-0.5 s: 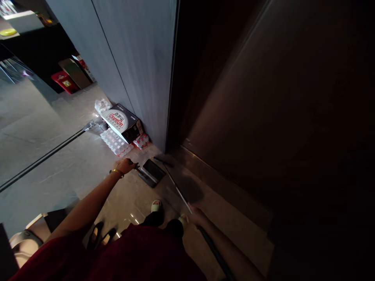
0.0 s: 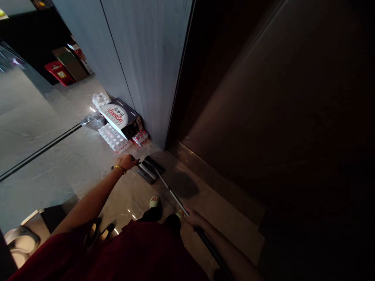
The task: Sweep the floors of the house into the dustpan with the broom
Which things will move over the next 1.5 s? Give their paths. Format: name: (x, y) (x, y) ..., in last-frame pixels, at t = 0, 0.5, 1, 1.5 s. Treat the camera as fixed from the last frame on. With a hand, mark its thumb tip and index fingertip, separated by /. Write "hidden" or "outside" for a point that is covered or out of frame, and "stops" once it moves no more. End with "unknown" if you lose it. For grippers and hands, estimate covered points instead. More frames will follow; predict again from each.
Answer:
long-handled black broom: (179, 203) (181, 203) (190, 191) hidden
right hand: (185, 219)/(181, 205) (185, 216)/(184, 204) (190, 209)/(191, 195) unknown

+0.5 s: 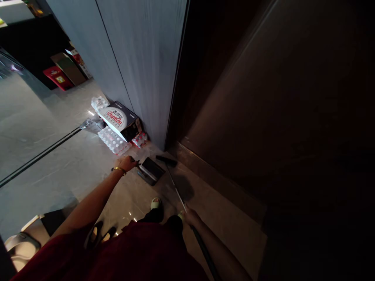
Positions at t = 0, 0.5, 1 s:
long-handled black broom: (182, 201) (189, 190) hidden
right hand: (186, 214)/(184, 202) (190, 208)/(191, 194) unknown

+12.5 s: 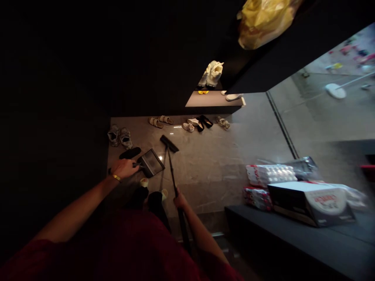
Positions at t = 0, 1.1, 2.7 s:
long-handled black broom: (174, 181) (211, 189) (198, 222)
long-handled dark dustpan: (150, 163) (175, 177) (168, 185)
left hand: (139, 165)/(136, 165) (151, 176)/(144, 172) (143, 183)/(138, 179)
right hand: (174, 206)/(175, 193) (208, 201)/(208, 196) (201, 262)/(198, 242)

